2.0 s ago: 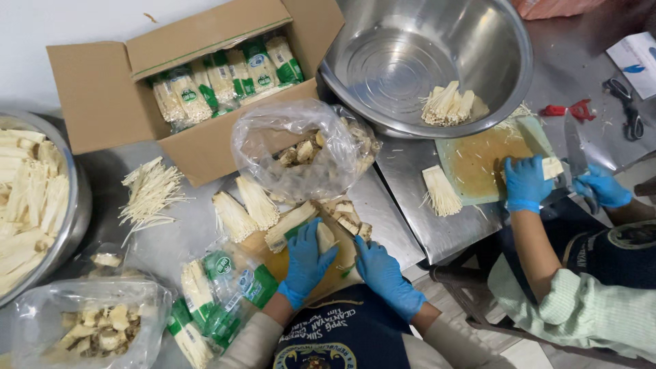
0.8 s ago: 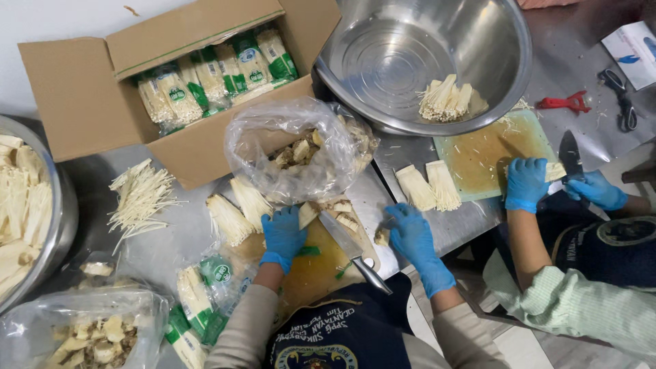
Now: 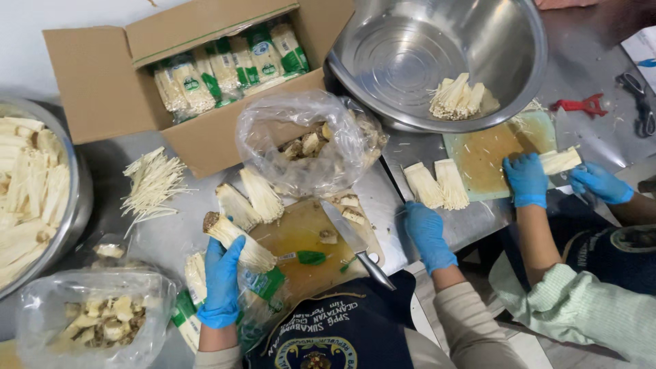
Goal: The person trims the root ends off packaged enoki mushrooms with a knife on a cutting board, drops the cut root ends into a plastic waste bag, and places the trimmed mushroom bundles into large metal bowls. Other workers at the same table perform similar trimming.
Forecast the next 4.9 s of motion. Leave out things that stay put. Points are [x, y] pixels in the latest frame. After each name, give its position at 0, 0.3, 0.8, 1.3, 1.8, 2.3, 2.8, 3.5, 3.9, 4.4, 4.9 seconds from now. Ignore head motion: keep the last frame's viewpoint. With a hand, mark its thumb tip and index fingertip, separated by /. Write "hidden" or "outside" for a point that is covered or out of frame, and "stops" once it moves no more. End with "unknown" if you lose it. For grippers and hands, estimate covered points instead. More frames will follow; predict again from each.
steel kitchen knife: [356, 245] [356, 245] [356, 245] [348, 236] [341, 247] [350, 238] [345, 245] [345, 233] [344, 238] [334, 242] [337, 246]
enoki mushroom bundle: [240, 242] [233, 248] [257, 267] [296, 264] [265, 262] [321, 256] [317, 264] [277, 260] outside hidden hidden
left hand: [241, 240]/[230, 220] [231, 247]/[220, 227] [259, 258]/[261, 241] [303, 268]/[298, 259] [278, 274]/[254, 245] [339, 253]/[323, 235] [343, 250]/[326, 235] [281, 255]/[262, 240] outside outside [234, 190]/[200, 198]
right hand: [404, 209]/[404, 209] [404, 213]/[408, 211] [383, 217]/[381, 208] [356, 268]/[359, 247] [361, 268]/[352, 249] [368, 260]/[363, 244] [367, 263]/[358, 251] [359, 254]/[356, 241] [348, 261]/[349, 252] [334, 264]/[337, 251] [336, 271]/[341, 256]

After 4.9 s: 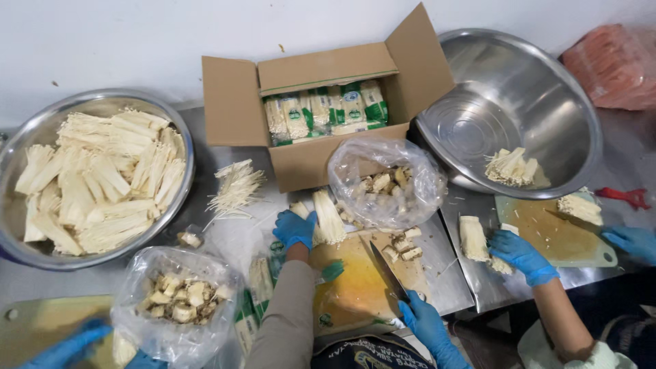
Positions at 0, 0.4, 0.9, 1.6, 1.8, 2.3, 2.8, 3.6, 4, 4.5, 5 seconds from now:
steel kitchen knife: [394, 278] [402, 271] [396, 266] [397, 273] [392, 271] [381, 276] [383, 267] [396, 251] [410, 260] [407, 277] [404, 274]
enoki mushroom bundle: [301, 215] [310, 215] [377, 264] [377, 258] [277, 260] [114, 344] [142, 309] [142, 309] [142, 309] hidden hidden
enoki mushroom bundle: [329, 216] [329, 216] [329, 216] [329, 216] [329, 216] [329, 216] [329, 216] [314, 213] [382, 275] [378, 273] [376, 272]
left hand: [318, 209]/[287, 210] [331, 221]/[310, 198] [385, 273]/[377, 250] [385, 268]/[376, 243] [284, 269]/[272, 246] [121, 332]/[95, 344] [153, 269]/[139, 261] [338, 216]/[327, 201] [398, 283]/[394, 263] [394, 284]/[382, 266] [393, 280]/[381, 263]
right hand: [397, 300]/[402, 288] [408, 293]/[412, 282] [403, 291]/[405, 282] [402, 291]/[405, 287] [399, 288]/[401, 284] [390, 293]/[392, 289] [388, 288]/[392, 282] [404, 268]/[406, 260] [416, 281]/[418, 275] [413, 298]/[414, 292] [408, 293]/[408, 276]

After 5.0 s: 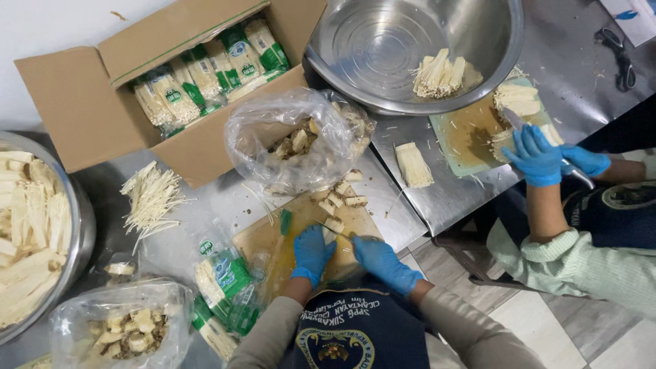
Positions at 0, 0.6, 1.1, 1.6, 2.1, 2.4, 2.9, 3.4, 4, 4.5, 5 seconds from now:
steel kitchen knife: [340, 234] [325, 245] stops
enoki mushroom bundle: [329, 231] [377, 193] [439, 151] [412, 167] stops
bunch of empty green and clear wrappers: [236, 285] [236, 285] [236, 285] [241, 282] [235, 285] [249, 315] outside outside hidden hidden hidden
left hand: [337, 240]/[321, 227] [396, 162]/[383, 157] [460, 137]/[426, 106] [256, 310]/[206, 312] [218, 320]/[167, 314] [227, 314]/[226, 302] outside outside outside outside outside
right hand: [353, 249]/[349, 232] [357, 245]/[357, 236] [485, 141]/[495, 131] [316, 322]/[278, 320] [229, 282]/[217, 279] [212, 353]/[195, 330] [222, 218]/[228, 202] [147, 218]/[144, 207] [195, 262]/[188, 252] [215, 265]/[205, 257] [247, 357]/[243, 354]

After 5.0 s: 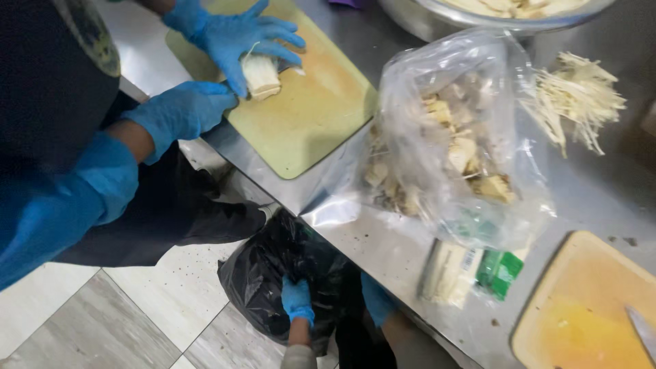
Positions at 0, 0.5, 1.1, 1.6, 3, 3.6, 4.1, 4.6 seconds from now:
enoki mushroom bundle: [502, 264] [502, 264] [502, 264] [505, 248] [631, 321] [612, 285] [619, 286] hidden
green and clear enoki wrapper: [499, 271] [499, 271] [499, 271] [499, 264] outside [637, 298] [621, 333] outside
left hand: [304, 266]/[285, 258] [260, 142]/[261, 130] [227, 203]/[241, 189] outside outside outside outside outside
right hand: [346, 289]/[346, 280] [295, 308]/[294, 292] outside/[442, 367] [643, 191]/[624, 200] outside outside outside outside

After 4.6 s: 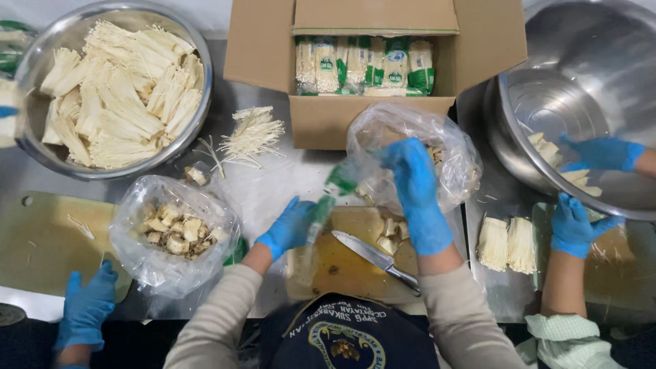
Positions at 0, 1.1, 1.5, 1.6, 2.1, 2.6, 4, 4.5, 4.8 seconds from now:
steel kitchen knife: [379, 260] [394, 265] [350, 262] [351, 264] [339, 254] [354, 253] [368, 247] stops
enoki mushroom bundle: hidden [332, 269] [335, 252] [335, 253] [334, 252] [110, 264] [125, 269] stops
enoki mushroom bundle: [237, 276] [237, 276] [237, 276] [237, 276] [237, 276] [237, 276] [310, 257] [328, 270] [327, 277]
green and clear enoki wrapper: [333, 195] [262, 197] [262, 197] [262, 197] [262, 197] [262, 197] hidden hidden hidden
green and clear enoki wrapper: [236, 269] [236, 269] [236, 269] [236, 269] [236, 269] [236, 269] [309, 255] [330, 273] [328, 279]
left hand: [315, 228]/[326, 204] [343, 271]/[340, 247] [340, 264]/[326, 244] [341, 267]/[327, 243] [337, 260]/[327, 239] [126, 259]/[101, 244] [313, 269]/[304, 243] [322, 265]/[334, 257] [330, 284]/[338, 276]
right hand: [401, 150]/[392, 149] [397, 281]/[400, 263] [366, 285]/[367, 280] [367, 285]/[368, 280] [351, 271]/[353, 268] [364, 278]/[371, 276] [328, 260]/[325, 254] [343, 253]/[335, 265] [333, 285]/[321, 269]

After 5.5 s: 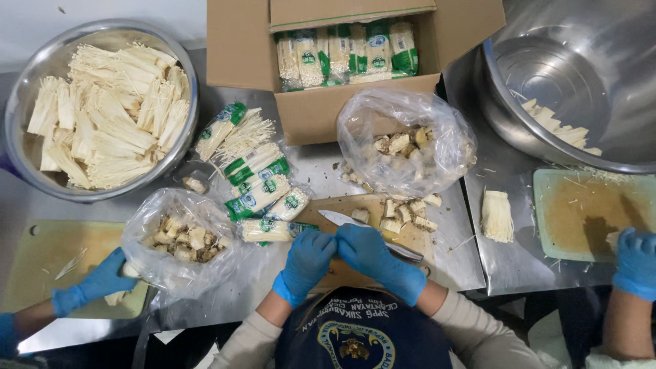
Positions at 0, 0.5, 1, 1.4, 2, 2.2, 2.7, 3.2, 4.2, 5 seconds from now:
steel kitchen knife: [369, 233] [369, 233] [369, 233] [369, 233] [369, 233] [369, 233] [373, 219] [385, 216] [362, 222] [374, 238]
enoki mushroom bundle: [315, 250] [304, 239] [325, 255] [328, 252] [399, 213] [364, 234] [290, 272] [324, 256] [362, 240] [223, 285]
green and clear enoki wrapper: [311, 250] [296, 238] [326, 251] [328, 242] [300, 140] [321, 133] stops
left hand: [328, 248]/[334, 241] [269, 231]/[274, 230] [316, 228]/[316, 227] [310, 229]/[312, 228] [300, 187]/[263, 155] [367, 266]/[356, 210] [288, 260]/[307, 242] [341, 253]/[335, 229] [374, 243]/[363, 227] [213, 274]/[212, 256]
right hand: [338, 241]/[340, 242] [414, 218]/[416, 213] [330, 248]/[331, 239] [334, 241]/[330, 234] [424, 209]/[425, 193] [376, 239]/[370, 224] [381, 238]/[379, 223] [395, 246]/[398, 230] [378, 245]/[377, 240] [378, 250]/[387, 232]

